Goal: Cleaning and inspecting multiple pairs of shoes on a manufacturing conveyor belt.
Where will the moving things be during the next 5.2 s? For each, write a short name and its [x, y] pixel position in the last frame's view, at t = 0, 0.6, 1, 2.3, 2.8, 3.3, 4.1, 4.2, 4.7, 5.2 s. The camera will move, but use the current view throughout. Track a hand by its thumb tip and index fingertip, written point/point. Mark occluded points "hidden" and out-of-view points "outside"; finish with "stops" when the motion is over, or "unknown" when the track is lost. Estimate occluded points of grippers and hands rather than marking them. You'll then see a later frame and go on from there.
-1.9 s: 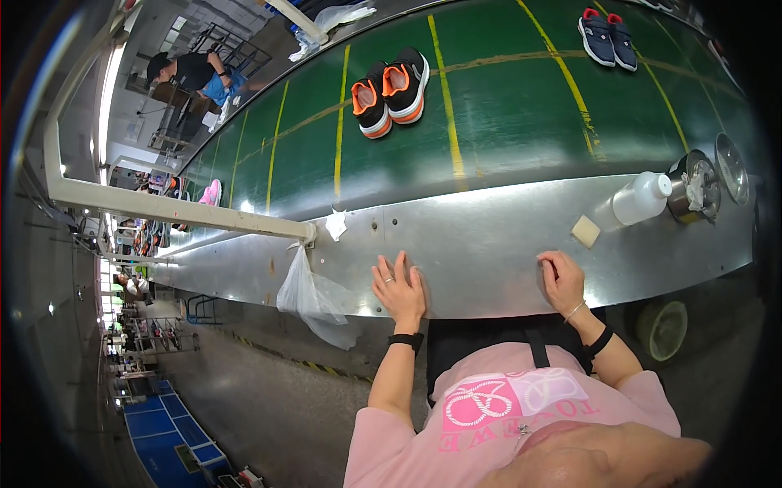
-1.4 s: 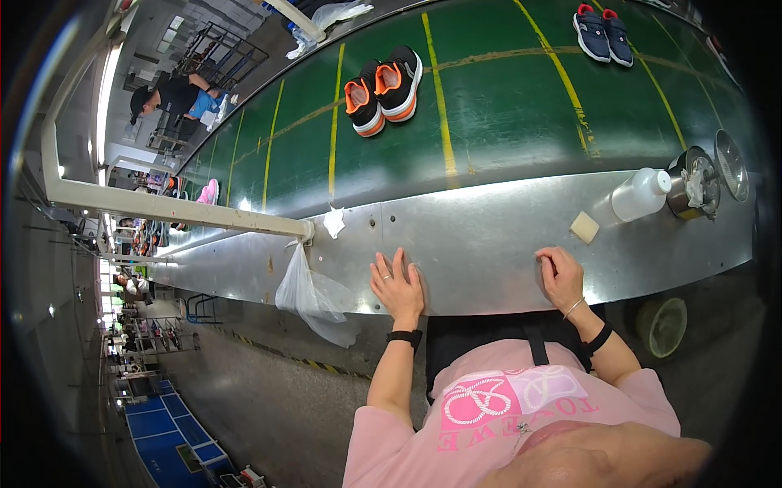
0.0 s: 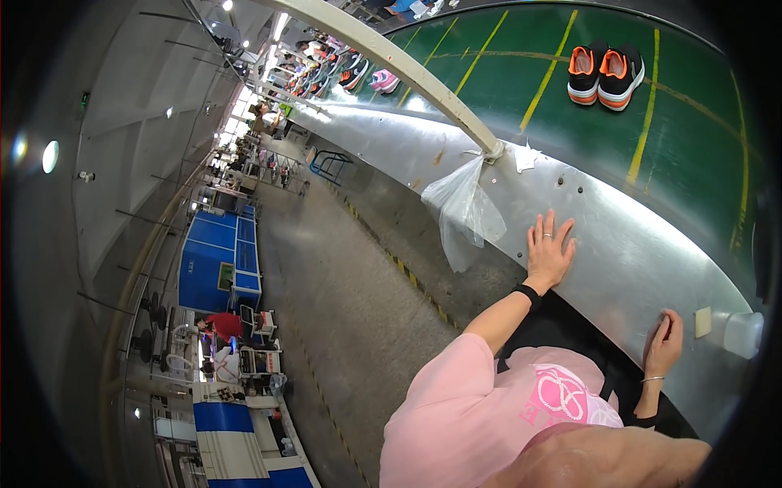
navy sneaker with red lining (right foot): hidden hidden hidden hidden hidden hidden [668, 223] [645, 259] [647, 270] [655, 270]
navy sneaker with red lining (left foot): hidden hidden hidden hidden hidden hidden [657, 283] [628, 286] [611, 276] [613, 269]
left hand: [571, 242]/[568, 218] [569, 242]/[567, 219] [564, 244]/[562, 222] [624, 177]/[616, 171] unknown
right hand: [668, 318]/[668, 313] [667, 319]/[666, 314] [665, 321]/[664, 316] [663, 304]/[656, 305] [650, 302]/[645, 302] [645, 290]/[638, 289] [672, 286]/[660, 299] [675, 285]/[663, 301] [654, 299]/[662, 286] [659, 305]/[674, 274]

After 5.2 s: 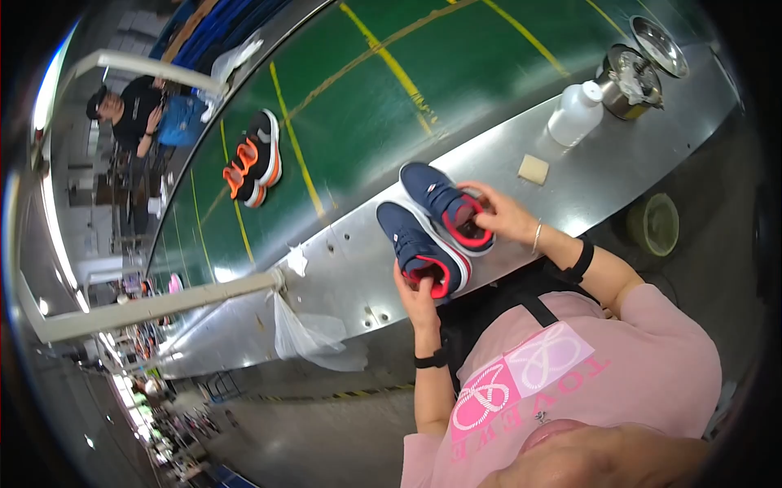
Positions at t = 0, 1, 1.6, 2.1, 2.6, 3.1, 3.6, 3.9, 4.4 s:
navy sneaker with red lining (right foot): [447, 207] [465, 218] [465, 218] [474, 217] [476, 221] [463, 224] [452, 227] stops
navy sneaker with red lining (left foot): [422, 250] [430, 247] [427, 247] [432, 255] [418, 265] [405, 262] [414, 248] stops
left hand: [426, 271]/[405, 256] [428, 272]/[432, 251] [425, 274]/[434, 253] [425, 285]/[434, 265] [414, 296]/[400, 271] [418, 293]/[383, 276] [412, 271]/[388, 258] [385, 273]/[390, 264] [385, 275]/[391, 267]
right hand: [481, 219]/[463, 188] [493, 216]/[473, 208] [493, 219]/[471, 210] [507, 222]/[489, 221] [511, 227]/[490, 195] [514, 243]/[491, 214] [478, 231]/[467, 212] [484, 212]/[475, 199] [486, 212]/[475, 201]

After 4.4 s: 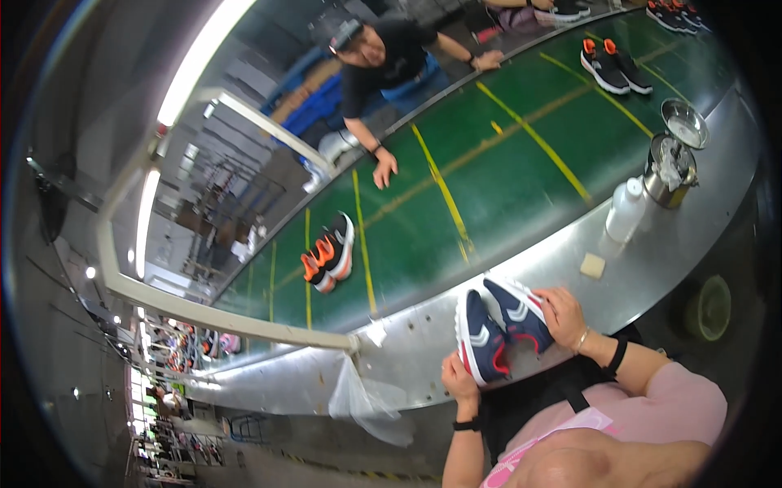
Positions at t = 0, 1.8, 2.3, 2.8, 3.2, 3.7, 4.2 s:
navy sneaker with red lining (right foot): [519, 312] [520, 310] [528, 302] [525, 301] [527, 297] [503, 311] [499, 305]
navy sneaker with red lining (left foot): [480, 337] [478, 334] [488, 328] [488, 329] [484, 329] [469, 330] [463, 326]
left hand: [453, 355]/[460, 350] [449, 353]/[460, 354] [461, 344]/[467, 341] [469, 341]/[464, 332] [460, 343]/[473, 328] [447, 347]/[468, 331] [438, 345]/[462, 329]
right hand: [548, 302]/[540, 292] [545, 302]/[538, 290] [551, 295]/[542, 283] [546, 294]/[540, 279] [549, 285]/[534, 287] [528, 301]/[503, 324] [526, 295]/[502, 321]

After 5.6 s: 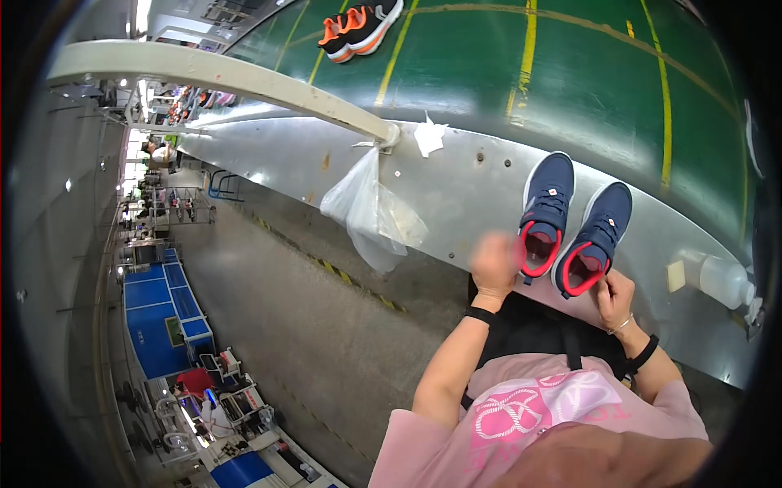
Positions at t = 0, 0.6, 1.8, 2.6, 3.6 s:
right hand: [602, 282]/[604, 285] [600, 273]/[603, 277] [597, 271]/[600, 277] [595, 276]/[597, 279] [604, 265]/[604, 267]

